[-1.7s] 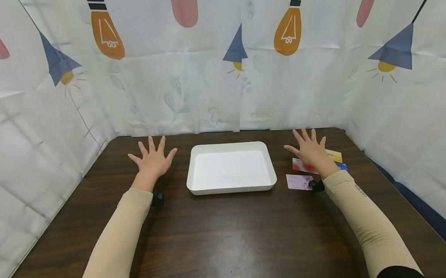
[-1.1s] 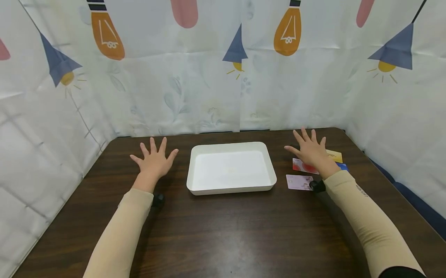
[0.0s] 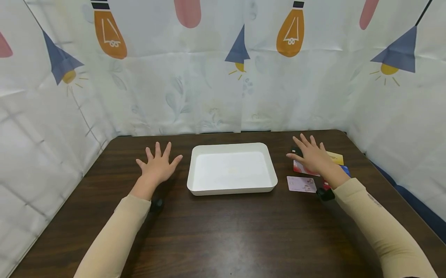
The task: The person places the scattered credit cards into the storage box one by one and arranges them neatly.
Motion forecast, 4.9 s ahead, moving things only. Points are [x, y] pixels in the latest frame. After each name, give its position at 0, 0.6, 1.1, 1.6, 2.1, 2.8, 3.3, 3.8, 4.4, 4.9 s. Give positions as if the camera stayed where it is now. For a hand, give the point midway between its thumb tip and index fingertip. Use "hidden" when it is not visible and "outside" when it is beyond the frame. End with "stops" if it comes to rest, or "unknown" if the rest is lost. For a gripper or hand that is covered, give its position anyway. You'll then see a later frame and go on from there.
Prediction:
left hand: [166, 149] [172, 152] [176, 155] [178, 160] [183, 166] [186, 173] [187, 177] unknown

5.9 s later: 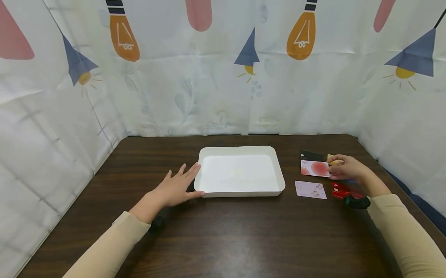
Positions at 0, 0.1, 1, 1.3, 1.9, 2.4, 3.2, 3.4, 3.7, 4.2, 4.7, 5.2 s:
pink card with red circle: [315, 168] [314, 168] [303, 157] [294, 157] [276, 160] [260, 161] [238, 160] [235, 160] [230, 160] [222, 160] [216, 163] [215, 164]
right hand: [323, 167] [322, 166] [310, 155] [301, 155] [282, 158] [265, 159] [244, 158] [241, 158] [235, 158] [227, 157] [220, 161] [218, 160]

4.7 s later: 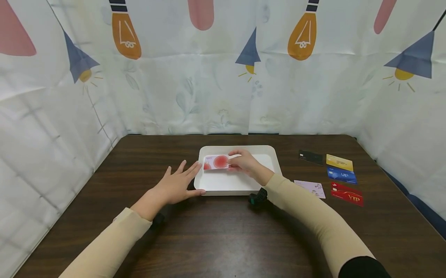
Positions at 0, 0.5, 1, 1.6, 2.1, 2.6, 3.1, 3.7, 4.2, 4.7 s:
right hand: [220, 160] [218, 159] [217, 160] [219, 162] [218, 164] [219, 162] [219, 161] [220, 160] [226, 158] [243, 156]

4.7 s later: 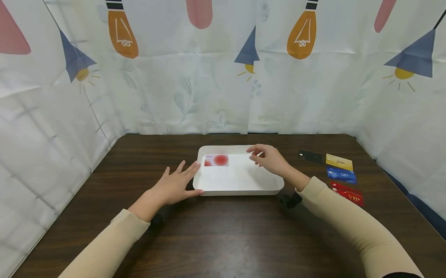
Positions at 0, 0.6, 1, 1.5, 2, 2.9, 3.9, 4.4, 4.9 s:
right hand: [242, 156] [267, 152] [289, 146] [307, 148] [314, 154] [316, 159] [318, 159] [320, 158] [321, 156]

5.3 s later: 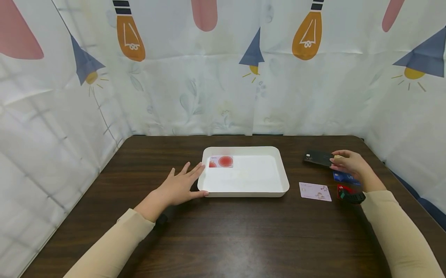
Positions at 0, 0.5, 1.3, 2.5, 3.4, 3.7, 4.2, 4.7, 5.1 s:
black credit card: [318, 158] [314, 152] [298, 152] [264, 160] [238, 168] [234, 170] [229, 173] [227, 172] [223, 172]
right hand: [329, 157] [323, 151] [308, 150] [271, 159] [244, 166] [239, 167] [233, 170] [229, 168] [226, 168]

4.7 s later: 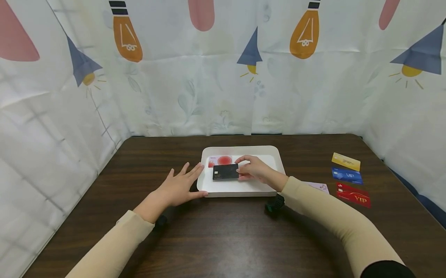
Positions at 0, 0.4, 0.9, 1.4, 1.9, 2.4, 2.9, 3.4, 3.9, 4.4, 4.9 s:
right hand: [229, 168] [225, 168] [224, 169] [223, 175] [222, 177] [222, 176] [222, 176] [222, 176] [222, 175] [225, 171] [242, 166]

